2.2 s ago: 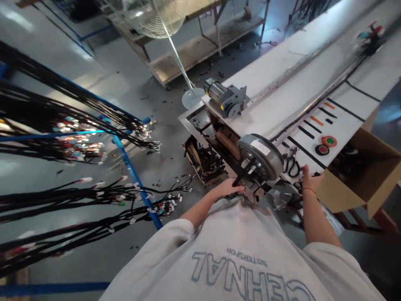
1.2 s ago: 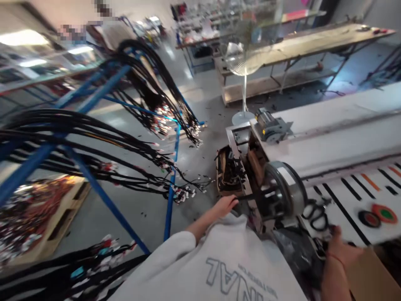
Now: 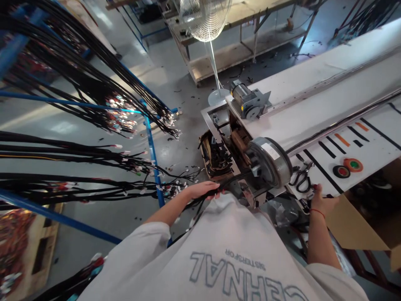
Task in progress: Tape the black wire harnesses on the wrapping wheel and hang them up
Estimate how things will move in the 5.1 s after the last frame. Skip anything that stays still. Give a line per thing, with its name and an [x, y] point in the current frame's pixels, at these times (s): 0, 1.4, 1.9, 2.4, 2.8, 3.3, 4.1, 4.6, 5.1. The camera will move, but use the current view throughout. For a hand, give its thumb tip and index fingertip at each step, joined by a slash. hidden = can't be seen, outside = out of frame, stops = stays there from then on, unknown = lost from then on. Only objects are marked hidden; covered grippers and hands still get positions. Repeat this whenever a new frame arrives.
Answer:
black wire harness: [301, 144] [302, 148] [301, 147] [304, 150] [307, 147] [313, 147] [314, 142] [324, 138] [308, 147]
black scissors: [302, 176] [302, 176] [302, 176] [302, 176] [302, 176] [302, 176] [271, 218] [295, 195] [304, 177]
left hand: [223, 186]/[222, 196] [230, 183]/[230, 182] [239, 178]/[238, 177] [240, 172]/[244, 176] [246, 173]/[247, 179] [257, 171]/[248, 155] [247, 157]/[244, 156] [245, 156]/[240, 161] [245, 170]/[233, 176]

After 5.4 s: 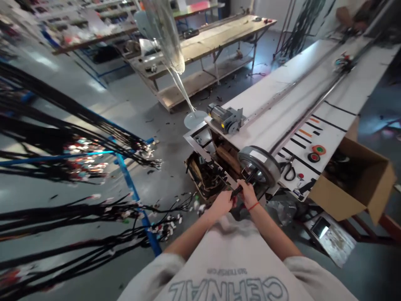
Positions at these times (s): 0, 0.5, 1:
black wire harness: [280, 148] [224, 206] [240, 184]
right hand: [238, 178]/[242, 183] [234, 178]/[241, 189] [219, 201]/[221, 200]

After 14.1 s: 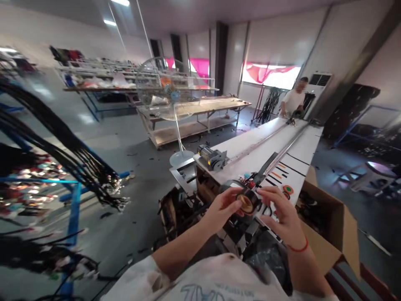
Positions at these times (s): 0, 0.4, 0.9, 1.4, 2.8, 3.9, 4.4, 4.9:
black tape roll: [249, 201] [228, 204] [226, 214] [231, 213] [214, 217] [217, 219] stops
left hand: [242, 202]/[246, 196] [223, 202]/[235, 201] [225, 224]/[227, 207] [201, 254]/[192, 263] [213, 215]/[218, 209] [215, 218]/[219, 215] [216, 217]/[219, 216] [217, 220]/[219, 218]
right hand: [257, 211]/[254, 200] [231, 208]/[230, 211] [228, 222]/[225, 224] [233, 217]/[230, 219] [217, 222]/[212, 226] [220, 228]/[215, 229] [223, 225]/[216, 229] [224, 224]/[215, 227]

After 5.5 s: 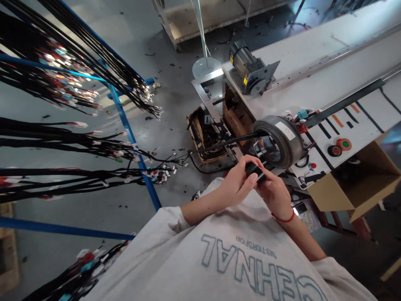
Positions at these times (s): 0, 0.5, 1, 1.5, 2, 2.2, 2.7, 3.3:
black tape roll: [255, 173] [255, 172] [253, 173] [254, 174] [259, 166] [258, 164] [255, 172] [255, 175]
left hand: [257, 175]/[258, 168] [256, 175]/[258, 168] [255, 176]/[256, 168] [255, 176]/[257, 170] [250, 162]/[256, 154] [254, 171]/[260, 163] [253, 170]/[254, 167] [252, 170]/[251, 172]
right hand: [263, 177]/[247, 171] [258, 180]/[246, 173] [259, 181]/[246, 171] [258, 183]/[246, 171] [256, 176]/[251, 174] [255, 174]/[251, 173] [257, 178]/[259, 185] [259, 179]/[257, 184]

